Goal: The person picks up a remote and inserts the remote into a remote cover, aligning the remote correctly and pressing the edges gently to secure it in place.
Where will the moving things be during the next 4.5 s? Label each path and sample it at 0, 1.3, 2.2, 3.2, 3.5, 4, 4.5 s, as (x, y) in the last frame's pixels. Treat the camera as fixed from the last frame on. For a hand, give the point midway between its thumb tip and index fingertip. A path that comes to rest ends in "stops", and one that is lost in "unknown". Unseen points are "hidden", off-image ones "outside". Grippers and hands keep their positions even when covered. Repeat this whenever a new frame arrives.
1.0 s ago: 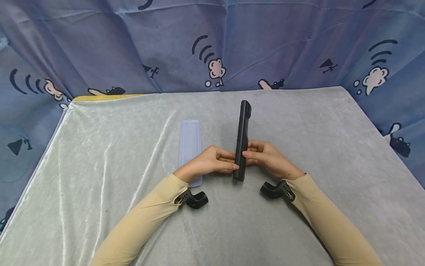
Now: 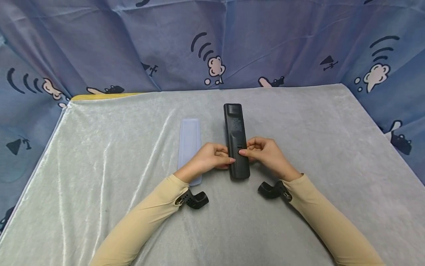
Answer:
left hand: (241, 159) (237, 157) (231, 151) (187, 159) (186, 160) (192, 162) (196, 161)
right hand: (249, 150) (248, 153) (245, 151) (206, 160) (206, 160) (208, 157) (208, 154)

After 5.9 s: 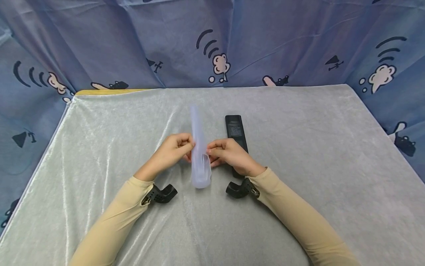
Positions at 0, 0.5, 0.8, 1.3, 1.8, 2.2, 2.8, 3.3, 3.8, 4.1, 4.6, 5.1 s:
black remote control: (238, 143) (238, 143) (238, 143) (238, 143) (238, 143) (238, 143) (238, 146) (237, 145) (235, 141) (234, 140) (226, 148) (222, 154)
translucent silicone remote cover: (200, 149) (198, 146) (197, 144) (198, 144) (196, 144) (196, 143) (197, 144) (196, 143) (194, 141) (192, 138) (182, 130) (177, 126)
left hand: (201, 147) (206, 144) (206, 144) (206, 144) (205, 143) (205, 143) (205, 143) (205, 143) (203, 141) (200, 137) (191, 129) (190, 127)
right hand: (213, 151) (215, 148) (215, 147) (216, 146) (238, 143) (252, 151) (249, 154) (249, 152) (246, 148) (246, 150) (240, 157) (237, 161)

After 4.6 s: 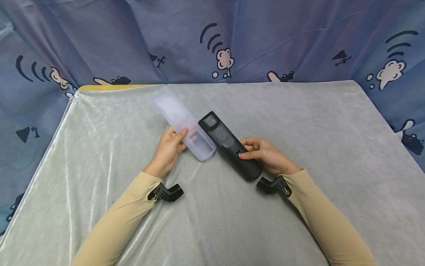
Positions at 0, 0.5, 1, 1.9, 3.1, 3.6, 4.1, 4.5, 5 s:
black remote control: (230, 146) (226, 152) (227, 154) (224, 154) (221, 152) (217, 151) stops
translucent silicone remote cover: (185, 126) (180, 123) (179, 121) (178, 115) (178, 113) (179, 114) (180, 115) stops
left hand: (194, 126) (193, 124) (193, 123) (193, 121) (205, 128) stops
right hand: (243, 154) (240, 158) (241, 159) (237, 158) (232, 157) stops

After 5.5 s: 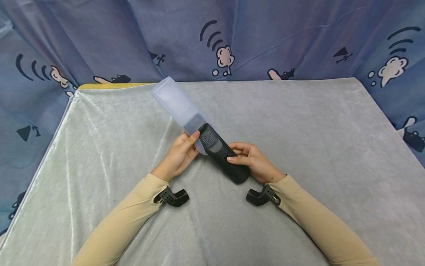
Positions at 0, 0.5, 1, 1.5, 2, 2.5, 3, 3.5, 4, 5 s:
black remote control: (216, 149) (216, 148) (216, 148) (215, 150) (216, 150) (214, 149) (199, 139) stops
translucent silicone remote cover: (183, 115) (184, 115) (185, 115) (183, 119) (184, 119) (184, 119) (168, 111) (170, 112) (171, 113) (174, 115)
left hand: (210, 129) (210, 130) (211, 131) (201, 127) (205, 128) (203, 128) (187, 118) (190, 118) (192, 119) (196, 122)

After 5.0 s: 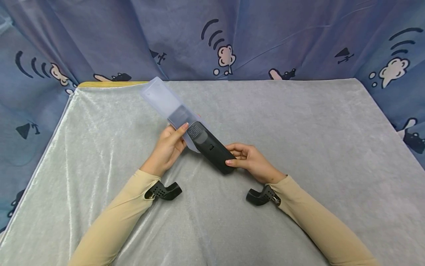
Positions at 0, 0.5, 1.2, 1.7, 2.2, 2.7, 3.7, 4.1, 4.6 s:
translucent silicone remote cover: (175, 114) (176, 115) (177, 116) (178, 116) (179, 116) (179, 116) (181, 117) stops
left hand: (197, 121) (198, 122) (200, 124) (201, 125) (202, 125) (203, 124) (205, 127) stops

